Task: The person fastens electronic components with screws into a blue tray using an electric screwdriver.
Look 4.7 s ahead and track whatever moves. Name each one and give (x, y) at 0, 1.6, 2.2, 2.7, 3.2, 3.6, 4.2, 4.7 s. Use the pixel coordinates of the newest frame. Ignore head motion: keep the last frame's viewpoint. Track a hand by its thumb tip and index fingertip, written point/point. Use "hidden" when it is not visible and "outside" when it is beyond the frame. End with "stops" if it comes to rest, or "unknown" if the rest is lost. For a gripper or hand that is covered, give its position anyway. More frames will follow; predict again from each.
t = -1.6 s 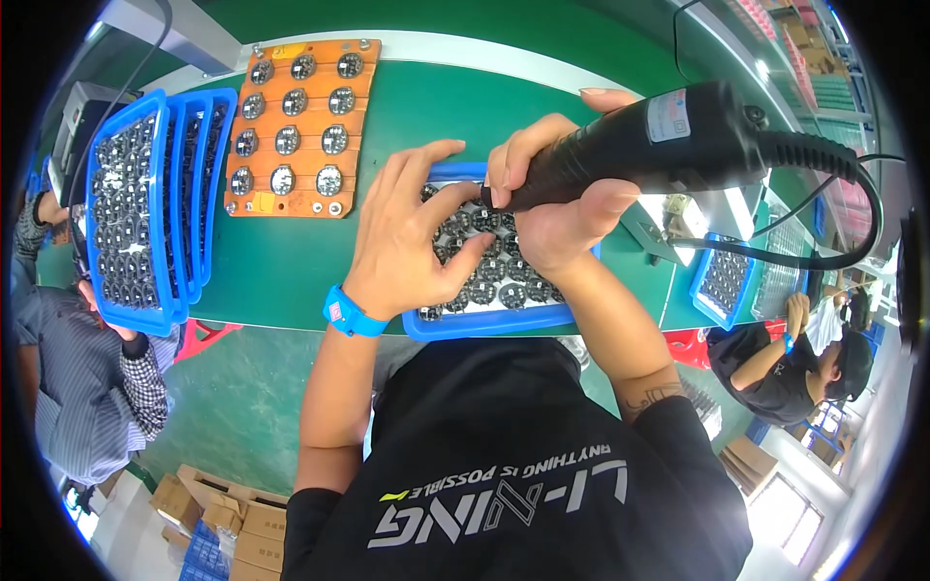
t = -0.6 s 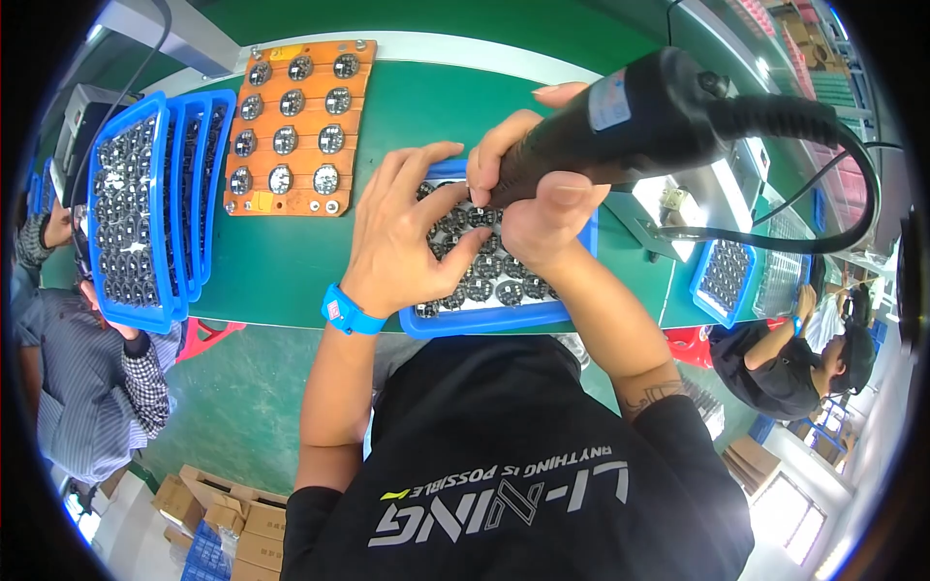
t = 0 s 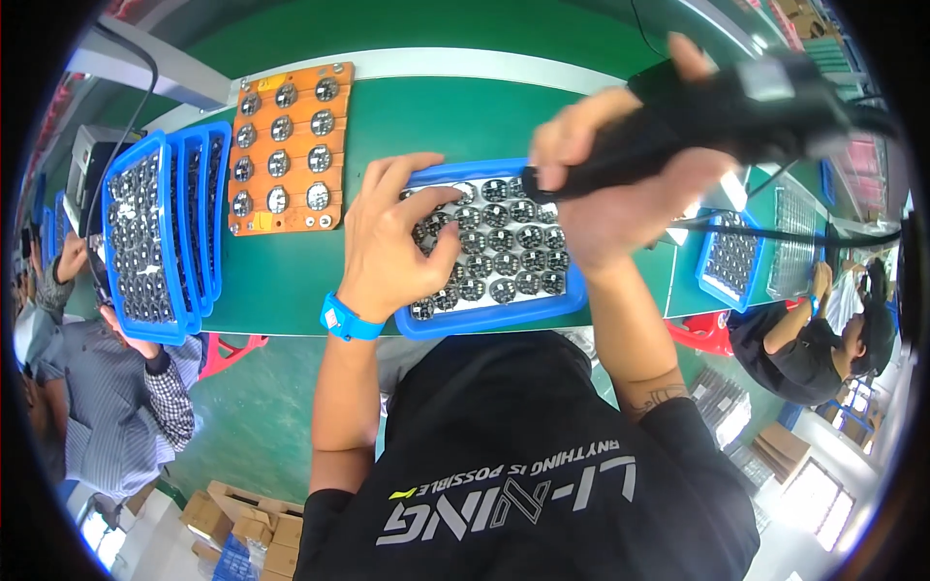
black electric screwdriver: (690, 128) (593, 189) (730, 193) (785, 224) (652, 161) (580, 141) (556, 139) (759, 208)
right hand: (749, 186)/(661, 39) (601, 257)/(542, 110) (778, 255)/(720, 106) (817, 262)/(787, 168) (693, 227)/(600, 84) (580, 192)/(522, 95) (520, 217)/(480, 119) (806, 273)/(753, 121)

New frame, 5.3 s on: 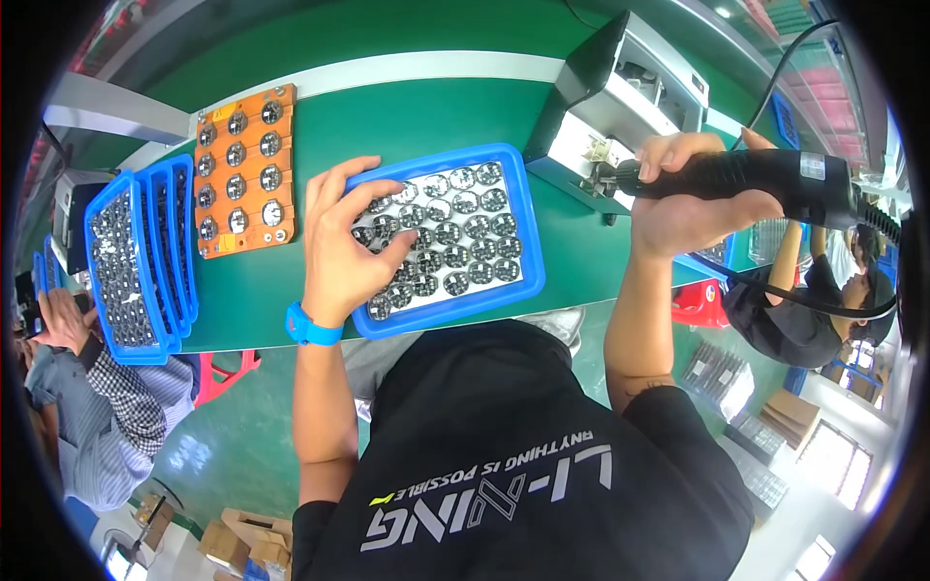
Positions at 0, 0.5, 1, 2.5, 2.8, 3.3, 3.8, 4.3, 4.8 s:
black electric screwdriver: (744, 179) (627, 201) (518, 200) (738, 167) (684, 169) (502, 164) (474, 166) (481, 143) (743, 191)
left hand: (401, 236)/(395, 194) (400, 233)/(394, 192) (402, 231)/(398, 196) (399, 234)/(396, 199) (400, 233)/(397, 199) (398, 230)/(396, 198) (401, 230)/(398, 201) (401, 227)/(398, 197) (406, 254)/(398, 193)
right hand: (783, 219)/(737, 118) (687, 269)/(605, 114) (557, 258)/(490, 127) (780, 202)/(730, 106) (746, 222)/(661, 103) (517, 218)/(452, 123) (466, 243)/(418, 139) (491, 212)/(438, 108) (796, 254)/(751, 119)

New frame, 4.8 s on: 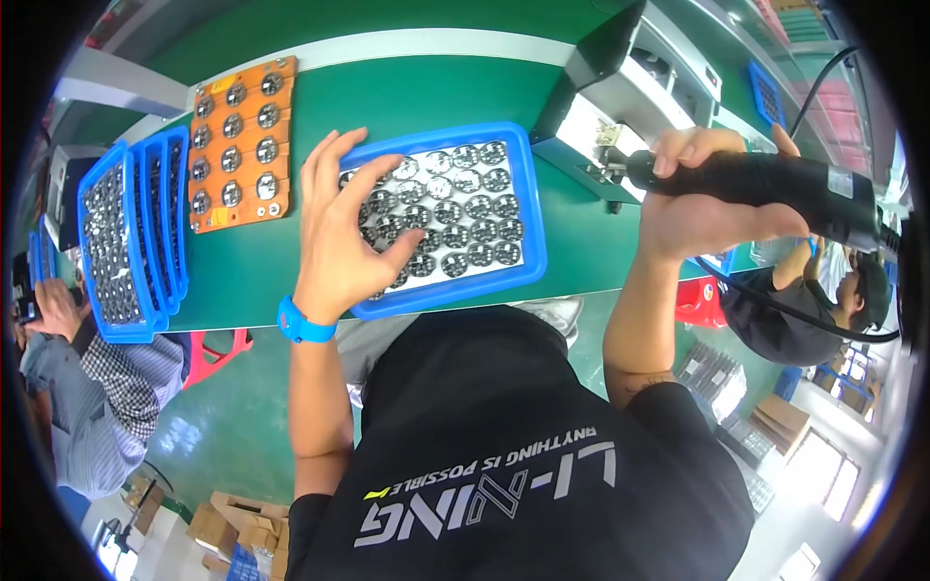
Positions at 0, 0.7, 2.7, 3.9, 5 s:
black electric screwdriver: (756, 184) (731, 154) (750, 176) (487, 190) (754, 182)
left hand: (405, 231)/(400, 166) (408, 236)/(402, 161) (406, 230)/(400, 160) (410, 222)/(399, 161) (405, 259)/(393, 165)
right hand: (807, 252)/(766, 114) (781, 205)/(716, 96) (787, 212)/(758, 115) (454, 274)/(430, 147) (796, 227)/(759, 115)

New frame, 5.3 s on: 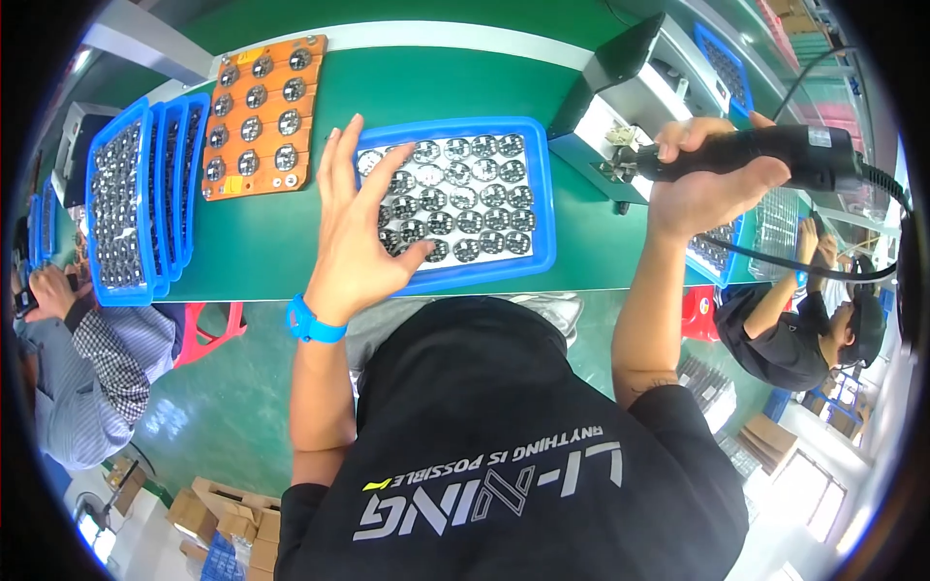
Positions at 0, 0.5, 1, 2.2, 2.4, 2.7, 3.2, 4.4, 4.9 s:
black electric screwdriver: (748, 157) (580, 253) (536, 254) (769, 187) (768, 178) (746, 147) (560, 199) (511, 214) (513, 210)
right hand: (790, 185)/(749, 110) (611, 330)/(564, 165) (560, 333)/(514, 176) (811, 247)/(784, 132) (800, 221)/(771, 123) (781, 171)/(732, 97) (622, 250)/(516, 115) (520, 281)/(467, 148) (485, 293)/(443, 161)

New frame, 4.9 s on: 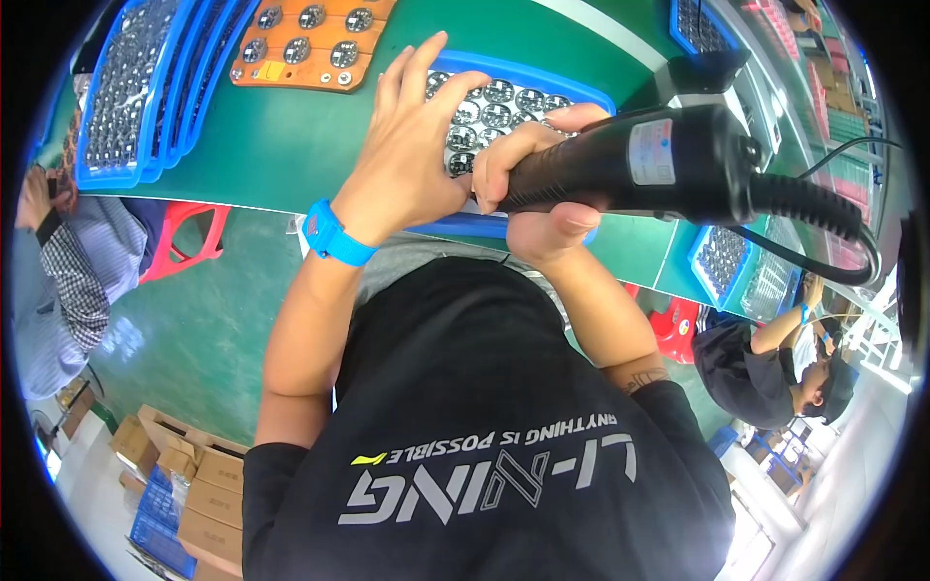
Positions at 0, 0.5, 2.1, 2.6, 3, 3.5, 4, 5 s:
black electric screwdriver: (625, 164) (765, 213) (780, 237) (777, 239) (779, 241) (789, 245) (790, 208) (685, 74)
small round circuit board: (482, 191) (482, 191) (481, 217) (515, 238) (501, 230) (464, 221) stops
left hand: (465, 168)/(489, 84) (471, 179)/(499, 89) (484, 212)/(487, 198) (535, 252)/(510, 193) (523, 238)/(510, 183) (470, 220)/(486, 192) (430, 145)/(427, 101) (460, 118)/(472, 87)
right hand: (592, 237)/(544, 98) (812, 300)/(817, 166) (816, 306)/(819, 212) (815, 309)/(819, 216) (813, 307)/(819, 217) (818, 318)/(834, 219) (833, 257)/(816, 172) (750, 170)/outside

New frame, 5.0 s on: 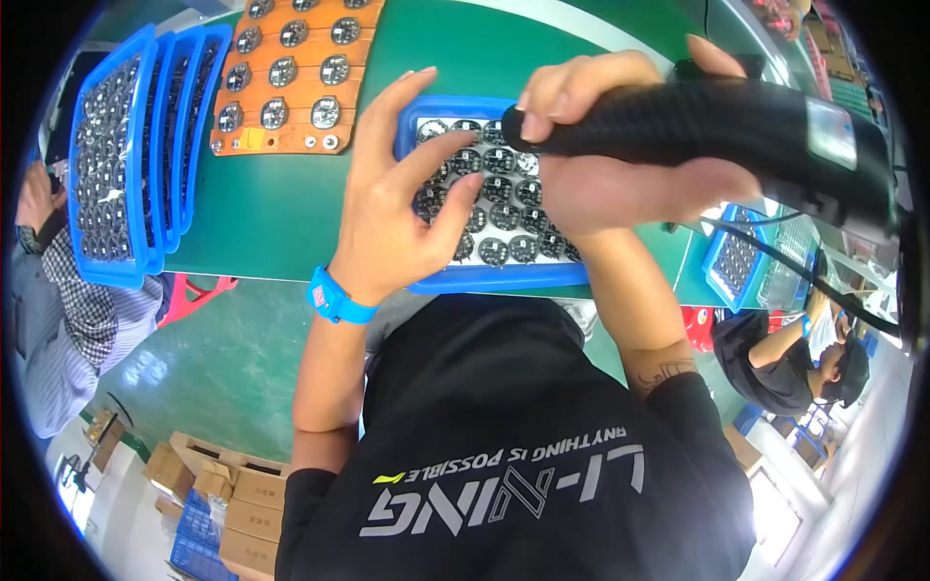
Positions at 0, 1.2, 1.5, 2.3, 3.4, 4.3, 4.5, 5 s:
black electric screwdriver: (705, 134) (630, 53) (760, 128) (814, 240) (630, 63) (826, 260) (820, 261) (820, 241)
left hand: (459, 173)/(467, 139) (457, 149)/(459, 144) (452, 147)/(456, 140) (427, 163)/(447, 124) (456, 155)/(449, 130) (448, 179)/(455, 166) stops
right hand: (766, 245)/(703, 32) (597, 106)/(564, 8) (816, 222)/(747, 43) (843, 286)/(822, 189) (621, 115)/(545, 5) (848, 341)/(851, 197) (848, 332)/(843, 208) (843, 286)/(818, 185)

